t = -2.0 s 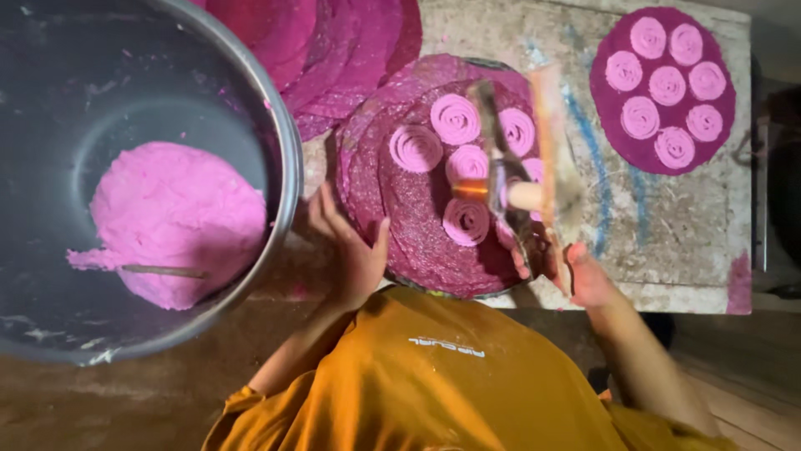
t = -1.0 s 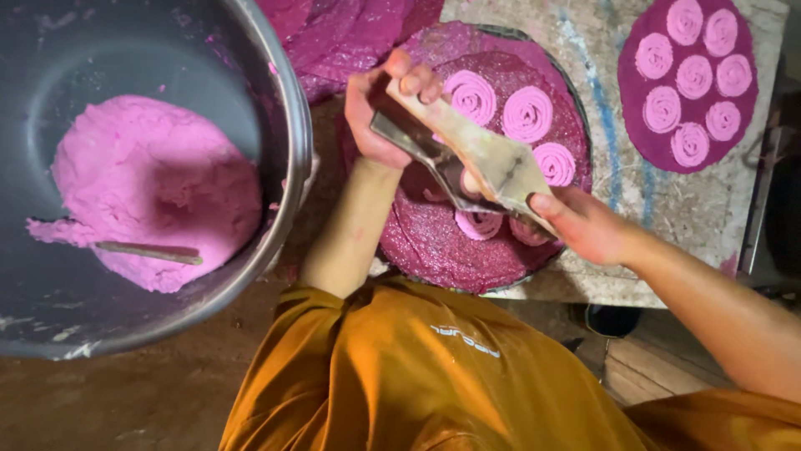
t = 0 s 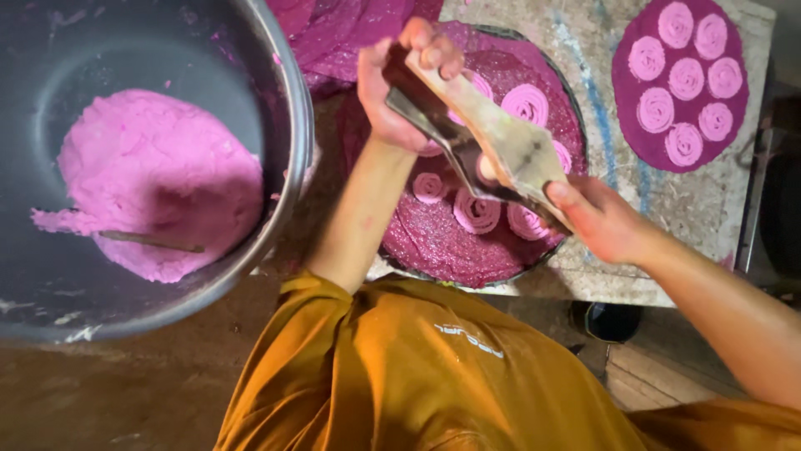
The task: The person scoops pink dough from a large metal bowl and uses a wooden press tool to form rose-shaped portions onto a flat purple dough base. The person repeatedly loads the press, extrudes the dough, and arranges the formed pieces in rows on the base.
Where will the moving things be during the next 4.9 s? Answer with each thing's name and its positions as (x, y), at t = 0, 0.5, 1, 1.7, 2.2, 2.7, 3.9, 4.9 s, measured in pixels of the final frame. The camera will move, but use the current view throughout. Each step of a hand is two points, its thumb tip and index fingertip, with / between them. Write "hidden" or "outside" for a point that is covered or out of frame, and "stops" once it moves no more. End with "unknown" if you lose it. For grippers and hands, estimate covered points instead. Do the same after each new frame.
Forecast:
wooden dough press with copper nozzle: (494, 153) (502, 155) (484, 164) (547, 170) (584, 188) (603, 209) (588, 211) (625, 213)
left hand: (384, 43)/(415, 51) (396, 47)/(424, 55) (376, 43)/(403, 56) (482, 195)/(488, 163) (459, 152)/(465, 140) (474, 171)/(486, 159) (435, 159)/(443, 155) (383, 147)/(394, 125)
right hand: (549, 183)/(547, 216) (563, 190)/(555, 226) (538, 197)/(527, 239) (612, 230)/(569, 235) (612, 249)/(561, 229) (615, 268)/(565, 246) (596, 267)/(547, 244) (615, 257)/(587, 241)

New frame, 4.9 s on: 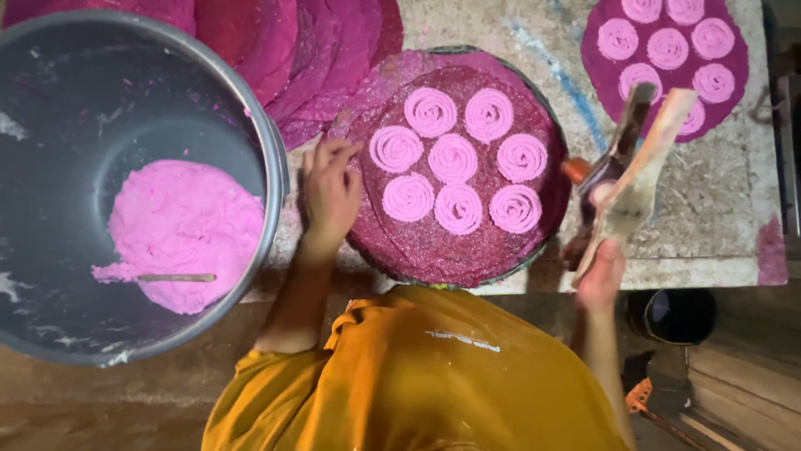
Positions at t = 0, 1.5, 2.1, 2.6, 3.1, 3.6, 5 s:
wooden dough press with copper nozzle: (616, 194) (624, 258) (624, 258) (600, 190) (641, 146) (671, 181) (415, 156)
round dark magenta mesh mat: (453, 173) (580, 128) (734, 116) (703, 127) stops
round dark magenta mesh mat: hidden (472, 219) (472, 219) (469, 141) (450, 128) (455, 133) (443, 125)
left hand: (351, 172)/(358, 151) (500, 109)/(509, 80) (607, 99)/(620, 81) (387, 136)/(388, 120) (452, 172)/(456, 139) (473, 174)/(477, 135) (333, 98)/(364, 110)
right hand: (614, 243)/(587, 232) (716, 103)/(716, 103) (779, 150)/outside (584, 240)/(612, 216) (621, 208)/(680, 193) (648, 239)/(673, 234) (503, 177)/(514, 198)

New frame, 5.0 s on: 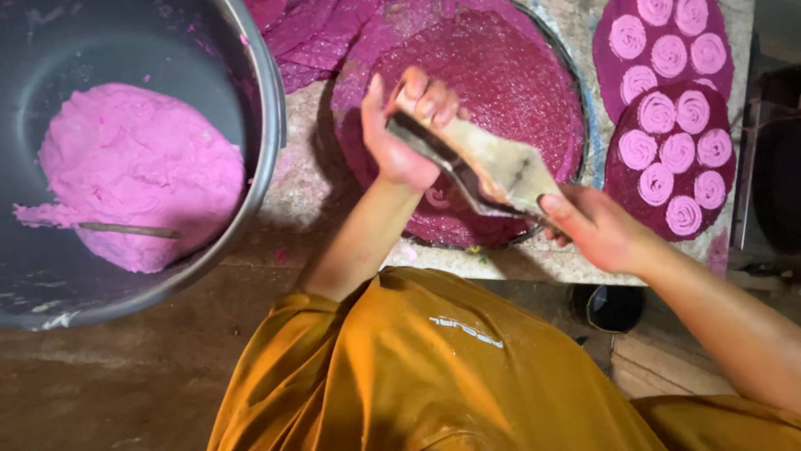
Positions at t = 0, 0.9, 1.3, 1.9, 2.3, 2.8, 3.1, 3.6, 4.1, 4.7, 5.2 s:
wooden dough press with copper nozzle: (488, 173) (464, 163) (494, 140) (548, 138) (589, 173) (629, 130) (605, 163) (600, 175) (591, 176) (598, 183) (422, 413)
left hand: (370, 79)/(409, 102) (330, 58)/(378, 83) (380, 27)/(422, 51) (442, 9)/(480, 41) (496, 177)/(526, 148) (479, 129)/(483, 118) (414, 138)/(413, 125) (393, 192)/(397, 181) (399, 204)/(395, 198) (393, 204)/(411, 182) (387, 373)/(405, 336)
right hand: (545, 197)/(538, 215) (521, 195)/(516, 219) (547, 173)/(535, 194) (597, 183)/(579, 200) (650, 227)/(603, 222) (656, 186)/(609, 183) (618, 222)/(567, 212) (607, 229)/(557, 222) (599, 230)/(551, 222) (590, 238)/(554, 224) (498, 374)/(480, 285)

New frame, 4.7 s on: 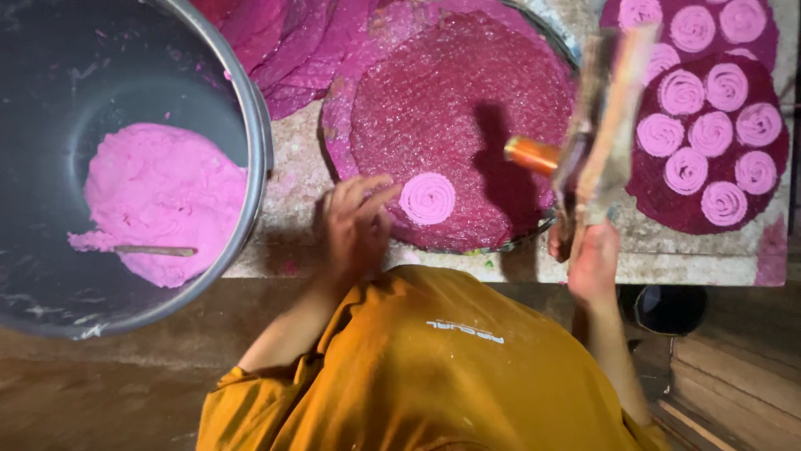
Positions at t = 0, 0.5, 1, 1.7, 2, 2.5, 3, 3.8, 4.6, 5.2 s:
wooden dough press with copper nozzle: (588, 163) (376, 364) (78, 364) outside outside outside outside outside outside outside
thin wooden spatula stick: (140, 249) (140, 249) (98, 249) (41, 249) (28, 189) (161, 259) (12, 275) outside outside outside
left hand: (383, 202)/(397, 179) (362, 365)/(380, 328) (114, 418)/(130, 376) outside outside outside (5, 303)/outside outside outside outside
right hand: (593, 223)/(559, 212) (462, 362)/(436, 270) (225, 308)/(209, 290) (33, 273)/(56, 263) (27, 214)/(7, 201) (158, 278)/(132, 277) (7, 288)/(9, 272) outside outside (37, 262)/outside

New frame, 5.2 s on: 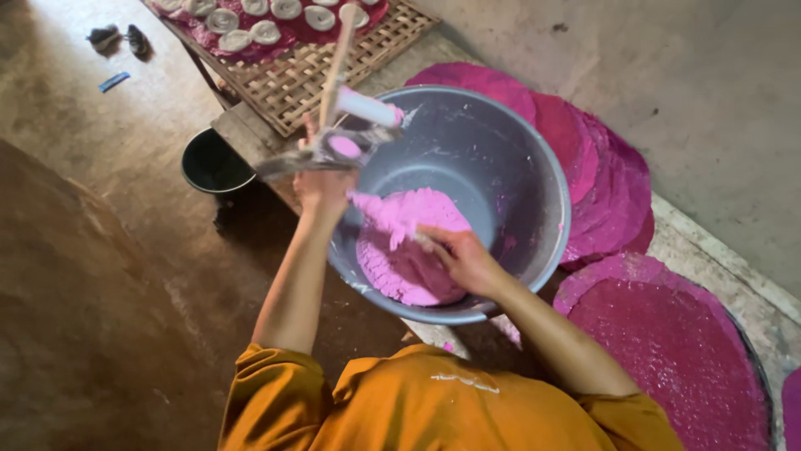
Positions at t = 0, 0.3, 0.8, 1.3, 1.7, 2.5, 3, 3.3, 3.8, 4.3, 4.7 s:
wooden dough press with copper nozzle: (338, 138) (402, 168) (603, 349) (707, 416) outside (728, 413) (687, 398) (699, 386) (714, 379) (729, 382) (712, 388)
thin wooden spatula stick: (407, 232) (436, 263) stops
round dark magenta mesh mat: (663, 366) (663, 366) (663, 366) (663, 366) (647, 370) (666, 366) stops
left hand: (332, 143)/(318, 122) (398, 215)/(408, 223) (583, 364)/(593, 337) (675, 426)/(690, 410) (606, 304)/(589, 270) (671, 299)/(755, 293) (639, 288)/(665, 292) (647, 275)/(671, 285) (659, 262)/(685, 279) (670, 263)/(698, 278) (655, 264)/(681, 281)
right hand: (431, 250)/(416, 230) (455, 226)/(452, 193) (706, 419)/(744, 364) outside/(725, 420) outside outside outside outside outside outside outside

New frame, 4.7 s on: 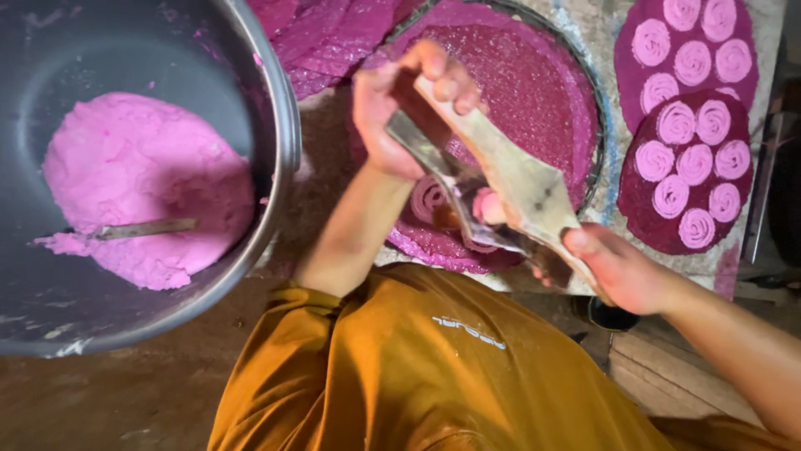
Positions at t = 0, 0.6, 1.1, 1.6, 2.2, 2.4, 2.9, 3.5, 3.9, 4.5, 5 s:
wooden dough press with copper nozzle: (501, 194) (473, 179) (508, 214) (547, 184) (635, 213) (652, 222) (650, 224) (657, 227) (645, 225) (644, 223) (595, 196)
round dark magenta mesh mat: (473, 140) (473, 140) (473, 140) (473, 140) (473, 140) (473, 140) (473, 140) (473, 140) (473, 140) (473, 140) (491, 150)
round woven tray lined with pink mats: (476, 133) (476, 133) (476, 133) (476, 133) (476, 133) (476, 133) (476, 133) (476, 133) (476, 133) (476, 133) (492, 142)
left hand: (387, 66)/(426, 78) (353, 40)/(396, 55) (418, 178)/(441, 153) (434, 252)/(434, 238) (486, 193)/(483, 180) (482, 177)/(481, 173) (477, 189)/(476, 180) (474, 173)/(482, 159) (456, 166)/(459, 161) (427, 165)/(457, 150) (402, 171)/(363, 125)
right hand: (573, 234)/(541, 267) (538, 217)/(515, 253) (593, 270)/(534, 271) (616, 256)/(544, 227) (672, 291)/(587, 246) (684, 303)/(595, 250) (682, 304)/(593, 248) (684, 304)/(598, 251) (671, 302)/(597, 256) (670, 301)/(593, 247) (644, 263)/(573, 236)

